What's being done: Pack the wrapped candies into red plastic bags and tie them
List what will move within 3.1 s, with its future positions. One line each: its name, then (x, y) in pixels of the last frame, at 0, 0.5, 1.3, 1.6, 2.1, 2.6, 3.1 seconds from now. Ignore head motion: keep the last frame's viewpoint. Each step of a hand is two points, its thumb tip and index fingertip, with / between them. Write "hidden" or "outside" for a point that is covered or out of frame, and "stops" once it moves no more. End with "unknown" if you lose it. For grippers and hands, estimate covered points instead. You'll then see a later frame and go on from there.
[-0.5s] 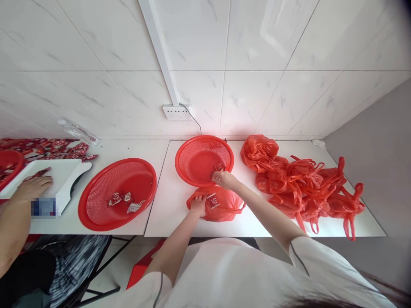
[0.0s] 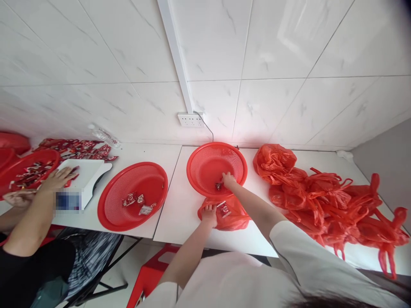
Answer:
handful of wrapped candies: (224, 179) (230, 183) (229, 208) stops
small wrapped candy: (218, 186) (218, 186) (218, 186) (217, 184) (217, 179) (237, 209) hidden
right hand: (222, 182)/(222, 176) (227, 186)/(222, 179) (235, 205)/(230, 197) (217, 187)/(215, 183) (216, 185)/(214, 184) (238, 204)/(233, 198) unknown

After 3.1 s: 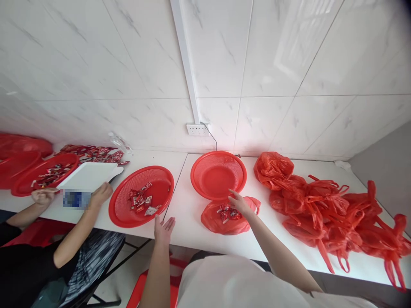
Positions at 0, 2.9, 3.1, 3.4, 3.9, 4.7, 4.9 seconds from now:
red plastic bag: (228, 216) (228, 216) (228, 214) (230, 211) (234, 205) (236, 213) (234, 214)

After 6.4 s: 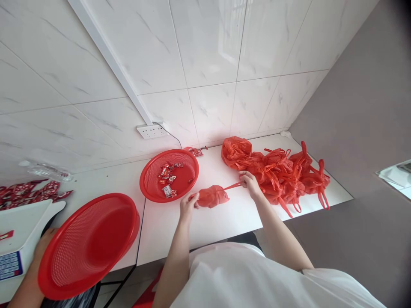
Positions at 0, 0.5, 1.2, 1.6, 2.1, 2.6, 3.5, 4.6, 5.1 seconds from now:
red plastic bag: (213, 197) (214, 201) (275, 162) (279, 161) (300, 162) stops
red plastic bag: hidden hidden hidden hidden (237, 150) (234, 159) (225, 196) (208, 206) (215, 203)
left hand: (199, 194)/(196, 201) (197, 197)/(197, 205) (194, 212)/(198, 212) (194, 213)/(198, 213) (193, 214)/(197, 214) (207, 189)/(211, 190) (188, 184)/(200, 188) (214, 213)/(220, 212) (222, 215)/(223, 213)
right hand: (241, 177)/(238, 175) (215, 204)/(217, 190) (285, 169)/(282, 168) (277, 149)/(274, 148) (235, 155)/(236, 155) (234, 164)/(238, 167) (259, 178)/(251, 185) (230, 211)/(230, 211) (236, 202)/(234, 205)

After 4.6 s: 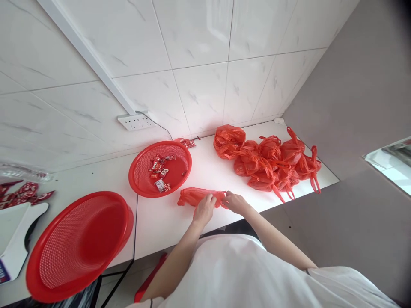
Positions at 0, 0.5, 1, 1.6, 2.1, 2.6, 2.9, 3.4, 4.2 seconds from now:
red plastic bag: (202, 198) (209, 194) (211, 197) (220, 199) (214, 195) (215, 196) (215, 193) (213, 197) (211, 197)
left hand: (208, 205)/(215, 203) (216, 205)/(218, 204) (208, 198)/(203, 200) (215, 205)/(216, 194) (223, 198)/(216, 188) (226, 203)/(215, 188) (220, 205)/(214, 189) (218, 202)/(214, 192) (188, 181)/(191, 186)
right hand: (224, 201)/(225, 201) (230, 192)/(229, 195) (238, 193)/(237, 192) (230, 200)/(227, 191) unknown

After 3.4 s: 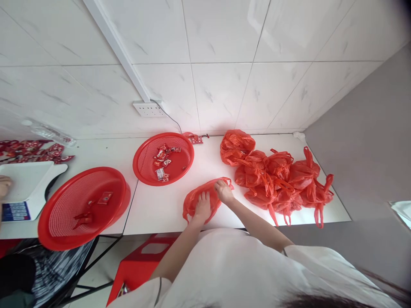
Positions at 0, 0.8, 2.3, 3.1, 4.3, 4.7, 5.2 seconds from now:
red plastic basket: (163, 158) (163, 158) (190, 157) (189, 157) (191, 154) (191, 155) (197, 157)
red plastic bag: (205, 199) (202, 200) (196, 210) stops
handful of red wrapped candies: hidden hidden (203, 170) (205, 171) (201, 171) (205, 175) (207, 191)
left hand: (209, 205)/(208, 194) (184, 179)/(187, 184) (187, 192)/(184, 186) (186, 191)/(184, 187) (188, 191)/(185, 184) (185, 191)/(183, 186) unknown
right hand: (218, 190)/(213, 191) (217, 193)/(215, 189) (206, 180)/(209, 163) (210, 167)/(209, 169) (199, 179)/(198, 168) (204, 179)/(203, 178) (212, 191)/(211, 191)

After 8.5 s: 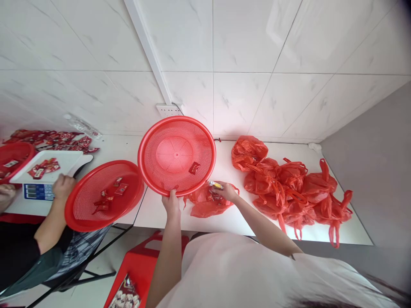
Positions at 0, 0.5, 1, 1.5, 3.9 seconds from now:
red plastic basket: (177, 157) (178, 160) (205, 166) (201, 166) (101, 224)
silver and red wrapped candies: (215, 185) (214, 190) (214, 203) (214, 203) hidden
red wrapped candy: (194, 168) (194, 168) (209, 178) (215, 191) hidden
left hand: (176, 189)/(172, 184) (175, 192)/(171, 186) (185, 192)/(185, 190) (180, 190)/(179, 188) unknown
right hand: (213, 190)/(213, 185) (214, 190)/(213, 190) (212, 186)/(210, 177) (215, 193)/(211, 190) (149, 212)/(143, 215)

